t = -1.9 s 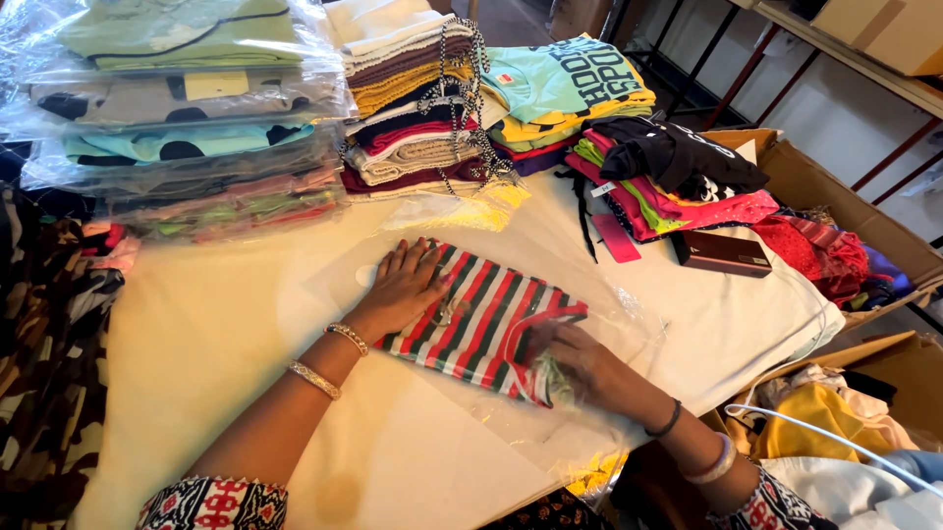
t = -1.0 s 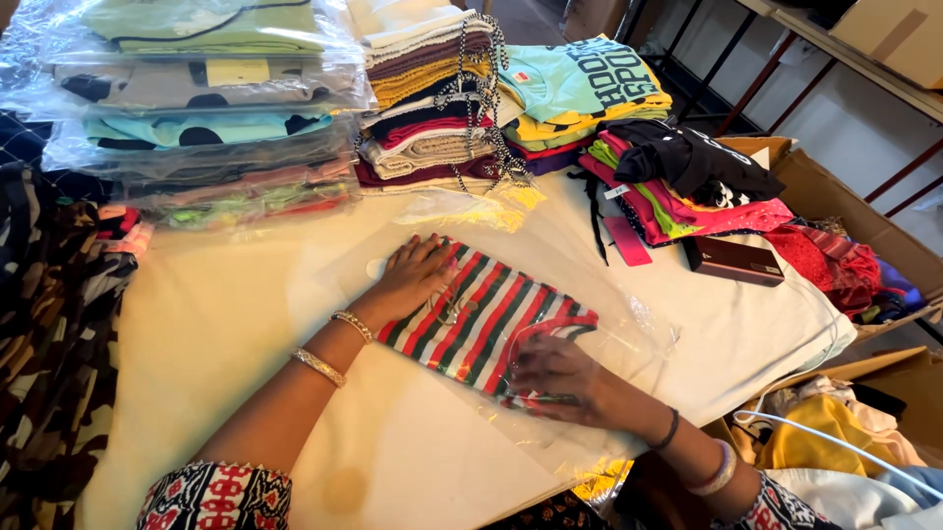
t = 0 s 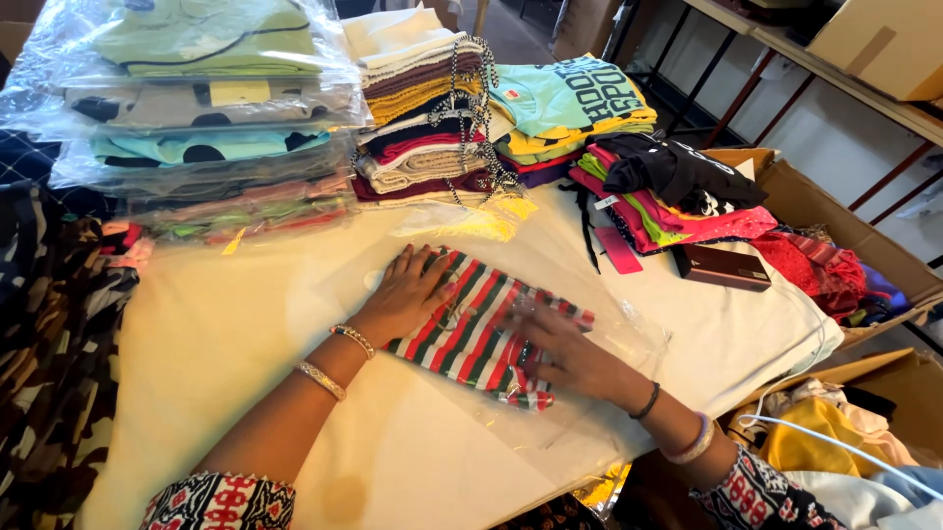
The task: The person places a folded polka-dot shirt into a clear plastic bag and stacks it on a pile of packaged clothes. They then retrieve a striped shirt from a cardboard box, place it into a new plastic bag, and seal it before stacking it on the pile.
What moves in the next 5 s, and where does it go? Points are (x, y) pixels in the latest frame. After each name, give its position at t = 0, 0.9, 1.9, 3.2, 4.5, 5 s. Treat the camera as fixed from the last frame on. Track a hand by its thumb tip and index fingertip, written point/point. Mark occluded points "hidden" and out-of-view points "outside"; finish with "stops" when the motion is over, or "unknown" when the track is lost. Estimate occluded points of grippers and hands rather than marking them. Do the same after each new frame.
striped shirt in clear plastic bag: (483, 331) (487, 327) (470, 322) (470, 300) (441, 315) (441, 315)
left hand: (448, 289)/(445, 257) (436, 277)/(441, 258) (536, 395)/(550, 334) (523, 380)/(524, 369) (514, 399)/(509, 393) (514, 396)/(510, 391)
right hand: (535, 375)/(501, 320) (546, 410)/(516, 401) (531, 341)/(514, 290) (506, 293)/(476, 291) (408, 312)/(394, 258) (405, 307)/(405, 275)

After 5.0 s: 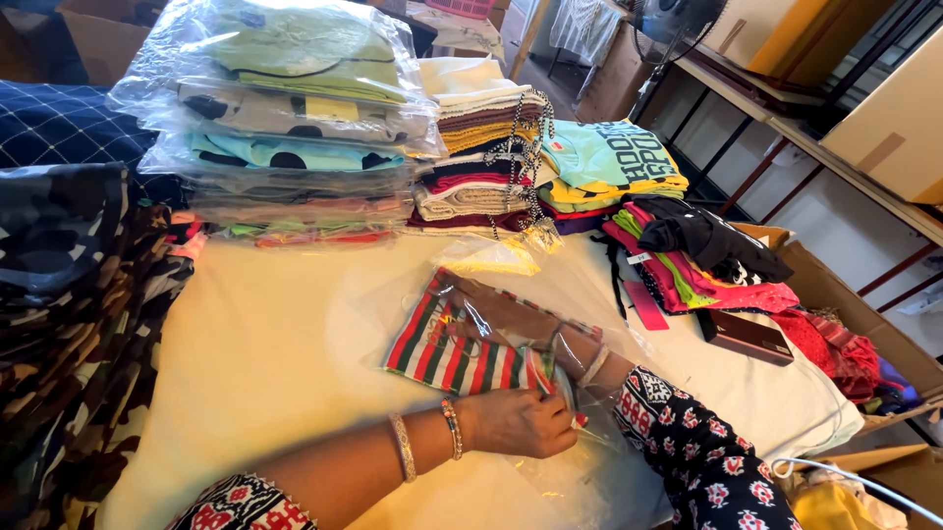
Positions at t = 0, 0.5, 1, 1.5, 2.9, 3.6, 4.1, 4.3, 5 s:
striped shirt in clear plastic bag: (483, 346) (494, 338) (498, 339) (504, 348) (537, 362) stops
left hand: (552, 435)/(549, 430) (555, 438)/(556, 430) (550, 455)/(549, 446) (516, 365)/(515, 314) (542, 286)/(527, 291) (546, 294)/(559, 291) (564, 315)/(581, 295) (569, 319)/(578, 290) (567, 304)/(581, 290)
right hand: (447, 334)/(446, 304) (526, 384)/(498, 334) (513, 377)/(497, 319) (596, 392)/(591, 343) (672, 375)/(673, 352) (660, 379)/(665, 349) (644, 385)/(647, 343) (642, 379)/(644, 353) (648, 383)/(649, 351)

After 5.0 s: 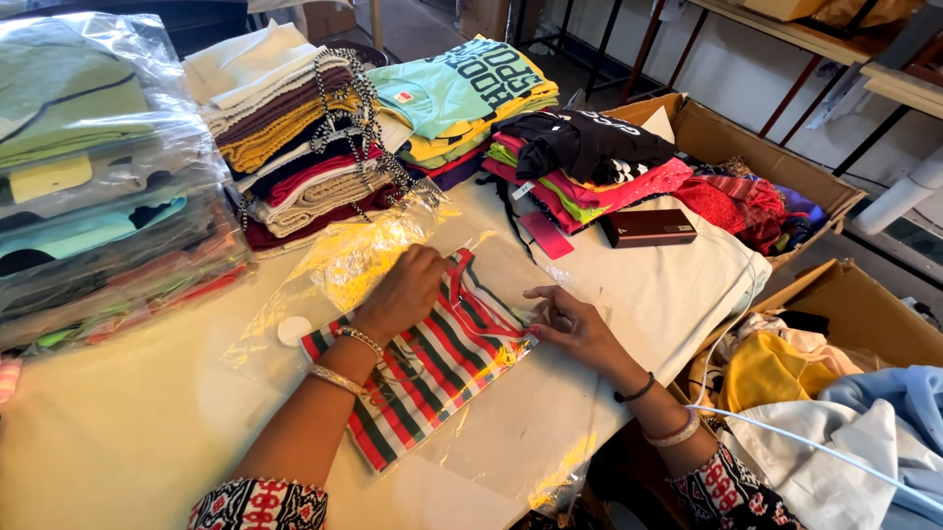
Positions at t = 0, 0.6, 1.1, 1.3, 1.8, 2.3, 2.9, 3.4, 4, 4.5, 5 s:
striped shirt in clear plastic bag: (421, 350) (420, 350) (424, 352) (423, 354) (422, 355) (421, 356) (422, 356) (424, 353) (428, 355) (427, 351) (405, 329)
left hand: (435, 278)/(445, 259) (444, 288)/(442, 251) (444, 290)/(445, 257) (444, 291)/(448, 257) (443, 292)/(447, 259) (443, 291)/(444, 259) (443, 291)/(443, 260) (442, 283)/(436, 257) (452, 300)/(456, 267) (427, 280)/(418, 276) (381, 256)/(370, 241)
right hand: (533, 331)/(527, 298) (535, 337)/(527, 312) (553, 294)/(541, 304) (544, 294)/(534, 277) (538, 319)/(516, 284) (532, 344)/(509, 318) (528, 344)/(515, 327) (513, 339)/(520, 325) (546, 325)/(541, 318) (547, 325)/(556, 311) (469, 256)/(493, 218)

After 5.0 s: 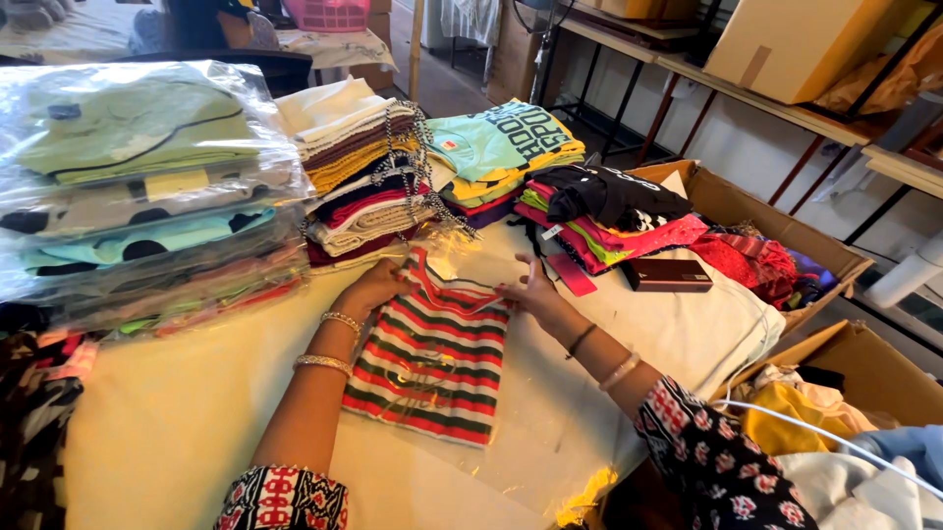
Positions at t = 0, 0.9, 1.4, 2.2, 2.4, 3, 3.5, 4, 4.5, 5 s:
striped shirt in clear plastic bag: (432, 353) (429, 362) (427, 371) (426, 369) (424, 370) (436, 377) (436, 376) (423, 369) (429, 370) (455, 392)
left hand: (415, 284)/(404, 269) (387, 265)/(398, 250) (382, 261)/(388, 256) (374, 267)/(383, 257) (373, 263)/(383, 255) (380, 271)/(386, 265) (383, 267)/(384, 266) (391, 250)/(388, 243) (415, 253)/(409, 226) (475, 265)/(475, 241)
right hand: (497, 287)/(520, 255) (493, 266)/(478, 260) (488, 270)/(476, 264) (489, 269)/(475, 261) (488, 268)/(478, 258) (483, 281)/(477, 274) (486, 280)/(489, 274) (484, 284)/(490, 291) (487, 277)/(478, 256) (501, 312)/(503, 308)

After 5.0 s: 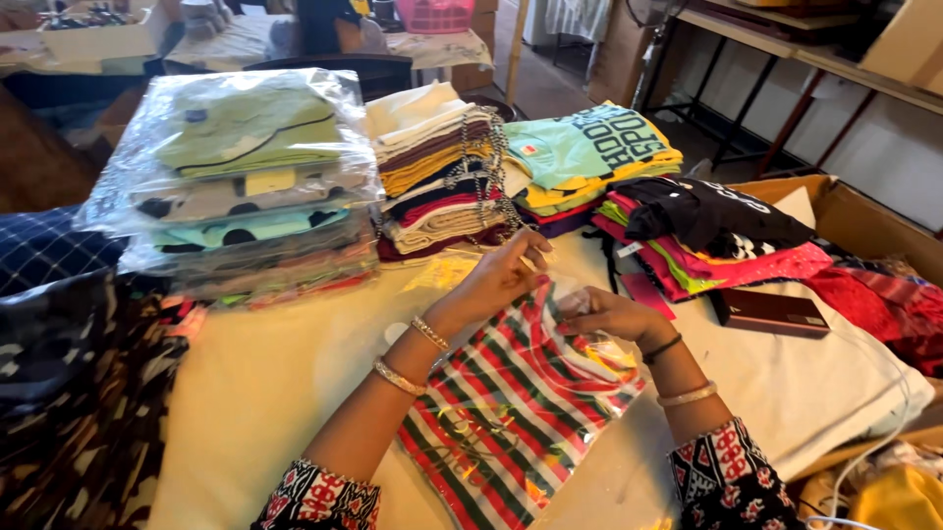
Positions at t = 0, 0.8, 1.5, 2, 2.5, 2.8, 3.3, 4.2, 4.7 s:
striped shirt in clear plastic bag: (508, 405) (549, 309) (515, 94) (287, 33) (269, 113) (267, 111) (274, 106) (280, 109) (272, 113)
left hand: (543, 280)/(546, 255) (315, 219)/(290, 173) (301, 170)/(298, 166) (173, 144)/(172, 134) (188, 178)/(172, 163) (230, 171)/(198, 134) (316, 182)/(317, 139) (359, 178)/(332, 134) (595, 434)/(589, 408)
right hand: (567, 330)/(570, 326) (607, 270)/(599, 269) (551, 42)/(546, 42) (321, 89)/(323, 79) (363, 198)/(355, 209) (535, 265)/(549, 266) (538, 327)/(536, 299) stops

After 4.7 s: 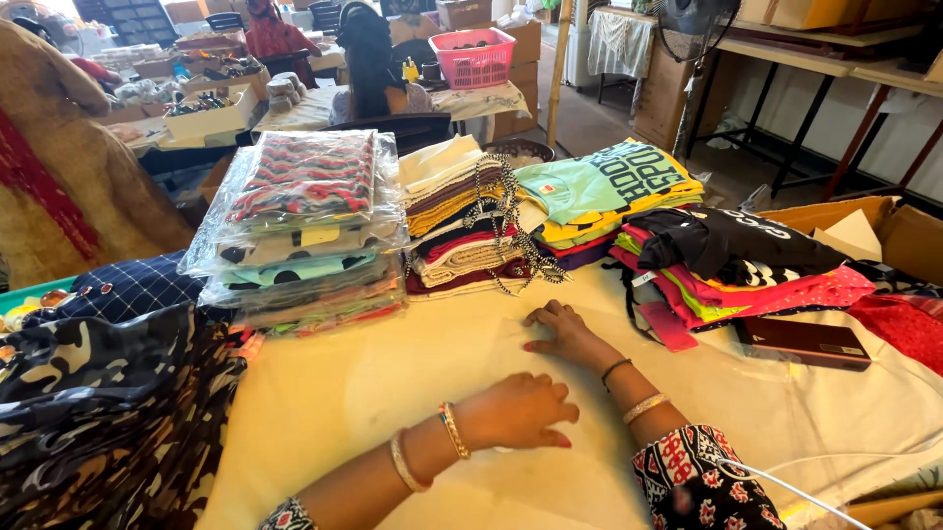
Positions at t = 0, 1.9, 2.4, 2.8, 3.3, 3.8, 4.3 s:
right hand: (528, 351)/(527, 327) (527, 352)/(527, 329) (528, 355)/(528, 329) (527, 359)/(530, 324) (530, 357)/(536, 320) (541, 337)/(546, 332) (532, 308)/(538, 307)

